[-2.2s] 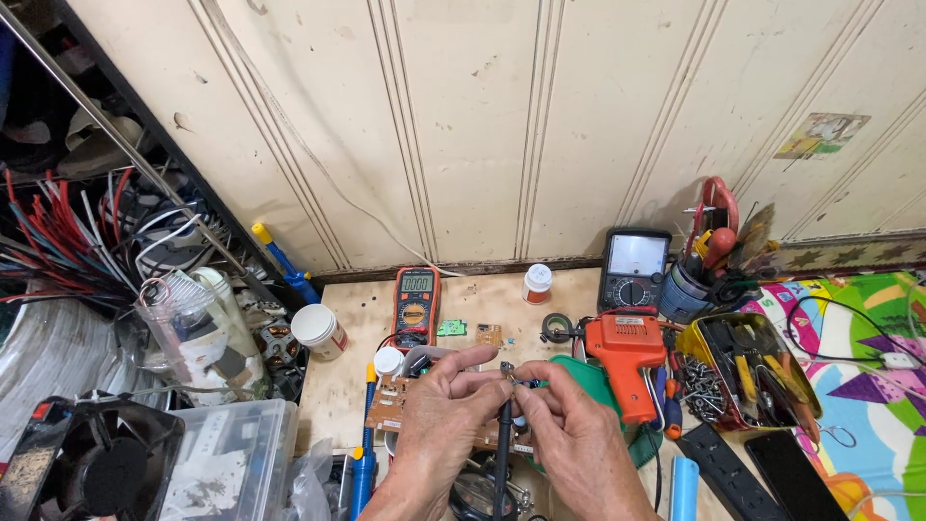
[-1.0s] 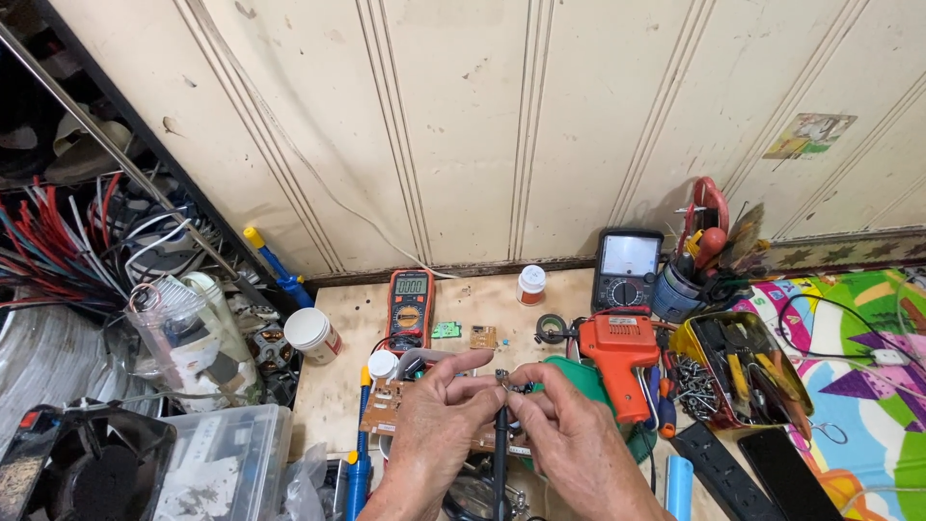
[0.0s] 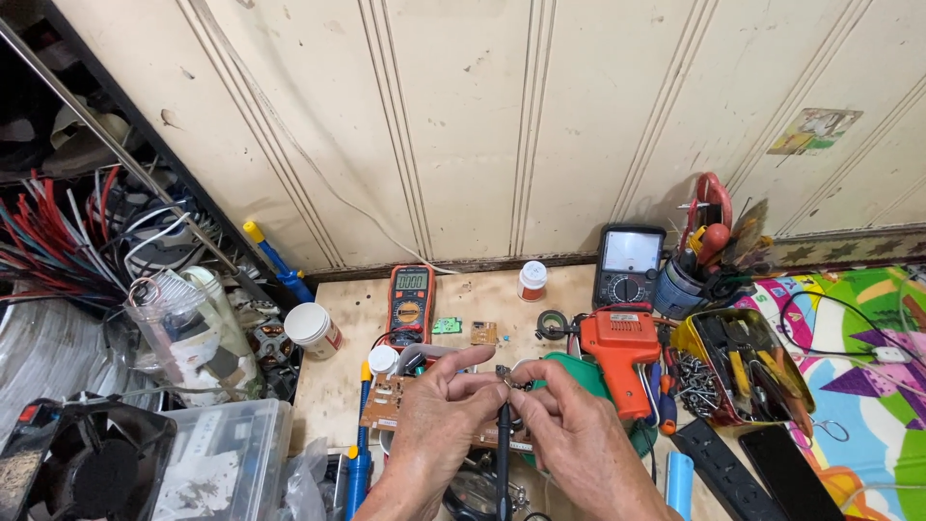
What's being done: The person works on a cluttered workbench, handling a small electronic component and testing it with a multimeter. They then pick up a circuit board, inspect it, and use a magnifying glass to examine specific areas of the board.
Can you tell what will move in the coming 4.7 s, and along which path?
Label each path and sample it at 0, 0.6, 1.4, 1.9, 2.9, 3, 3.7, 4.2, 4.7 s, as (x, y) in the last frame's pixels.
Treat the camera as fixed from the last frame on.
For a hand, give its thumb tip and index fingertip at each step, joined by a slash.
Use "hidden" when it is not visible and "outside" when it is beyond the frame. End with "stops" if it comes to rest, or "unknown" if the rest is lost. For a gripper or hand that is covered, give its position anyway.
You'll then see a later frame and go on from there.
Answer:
black multimeter probe: (503, 449) (503, 452) (504, 454) (507, 454) (508, 455) (508, 456) (512, 446) (526, 450) (528, 451)
red multimeter probe: hidden hidden hidden hidden hidden hidden (563, 402) (549, 414) (553, 416)
left hand: (499, 395)/(491, 354) (499, 398)/(492, 355) (497, 401)/(491, 356) (499, 401)/(494, 355) (498, 403)/(493, 356) (498, 404)/(493, 356) (500, 386)/(495, 343) (499, 376)/(504, 354) (503, 374)/(506, 356)

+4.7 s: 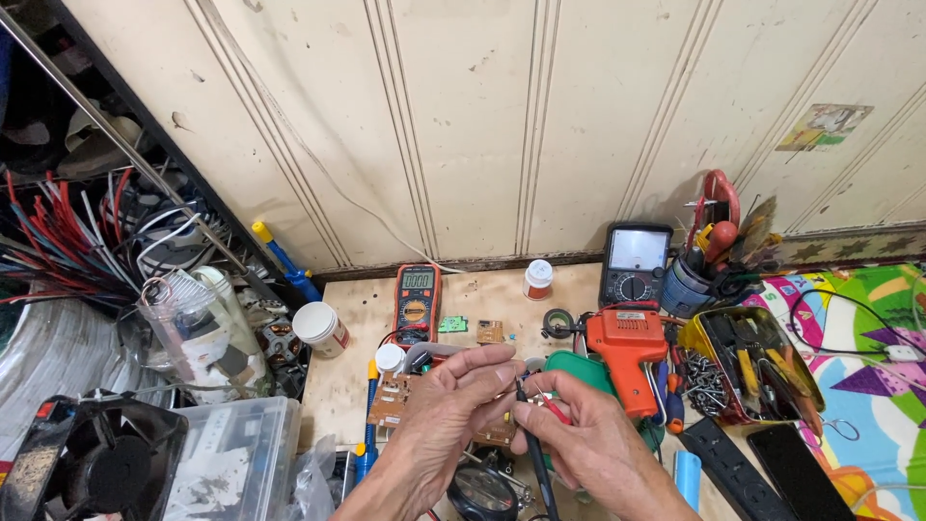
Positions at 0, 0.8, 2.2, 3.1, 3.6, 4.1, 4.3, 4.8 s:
small dark electronic component: (518, 368) (498, 398) (540, 372) (505, 345) (498, 346) (504, 351) stops
black multimeter probe: (534, 449) (541, 416) (562, 436) (543, 427) (556, 444) (559, 452) stops
red multimeter probe: (558, 414) (558, 423) (596, 395) (580, 403) (578, 416) (576, 411) stops
left hand: (509, 372)/(512, 355) (462, 330)/(512, 342) (534, 397)/(536, 370) (489, 351)/(500, 331) (481, 346)/(486, 334) (490, 351)/(494, 340) stops
right hand: (525, 409)/(518, 399) (514, 423)/(514, 390) (560, 370)/(546, 376) (542, 388)/(535, 347) (537, 404)/(524, 375) (539, 395)/(517, 365) (536, 394)/(519, 359) (535, 390)/(522, 352)

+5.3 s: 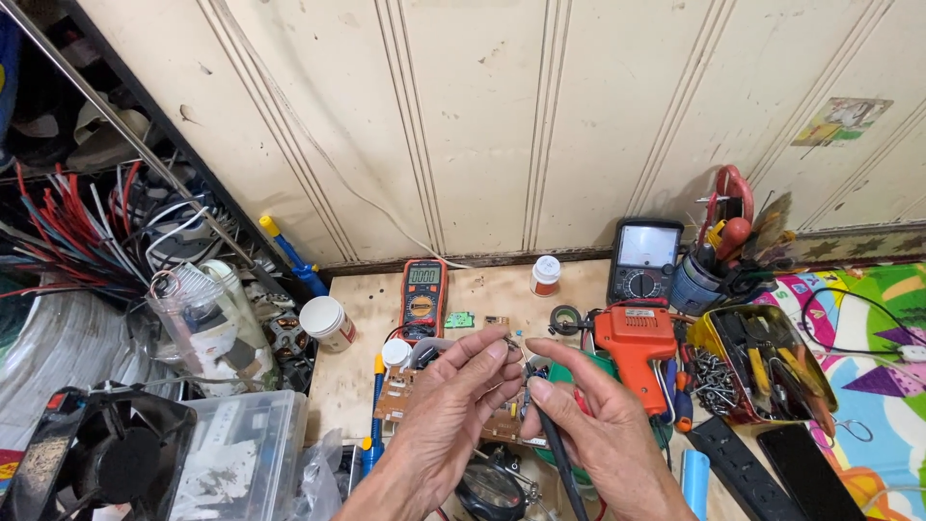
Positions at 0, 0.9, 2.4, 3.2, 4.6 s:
black multimeter probe: (558, 452) (560, 452) hidden (530, 416) (532, 425)
red multimeter probe: (582, 404) (583, 406) (567, 419) hidden (580, 416)
left hand: (498, 350)/(506, 332) (498, 348)/(503, 337) (514, 359)/(522, 350) (506, 359)/(516, 362) (504, 369)/(517, 367)
right hand: (541, 388)/(530, 344) (542, 389)/(525, 354) (527, 401)/(532, 357) (582, 380)/(565, 342) (539, 405)/(532, 376)

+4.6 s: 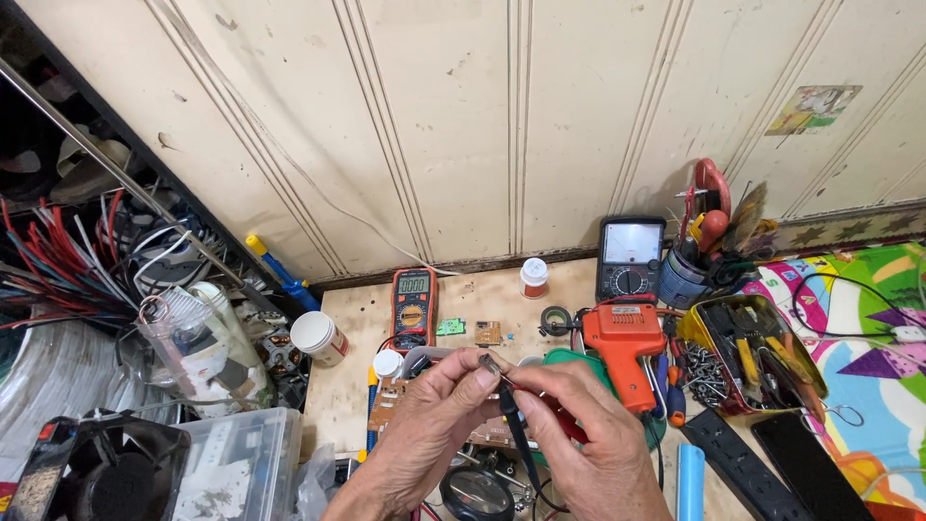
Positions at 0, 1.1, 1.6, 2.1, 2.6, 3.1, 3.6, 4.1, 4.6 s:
red multimeter probe: (563, 417) (568, 420) (570, 423) (573, 428) (575, 428) (577, 430) (569, 418) stops

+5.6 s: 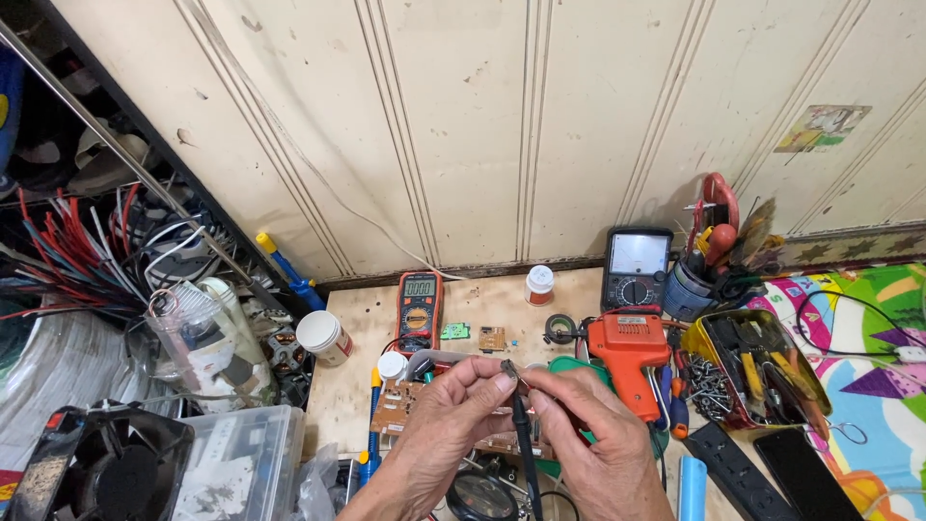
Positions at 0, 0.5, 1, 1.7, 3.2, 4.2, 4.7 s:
red multimeter probe: (574, 421) (573, 420) (576, 425) (575, 427) (568, 436) stops

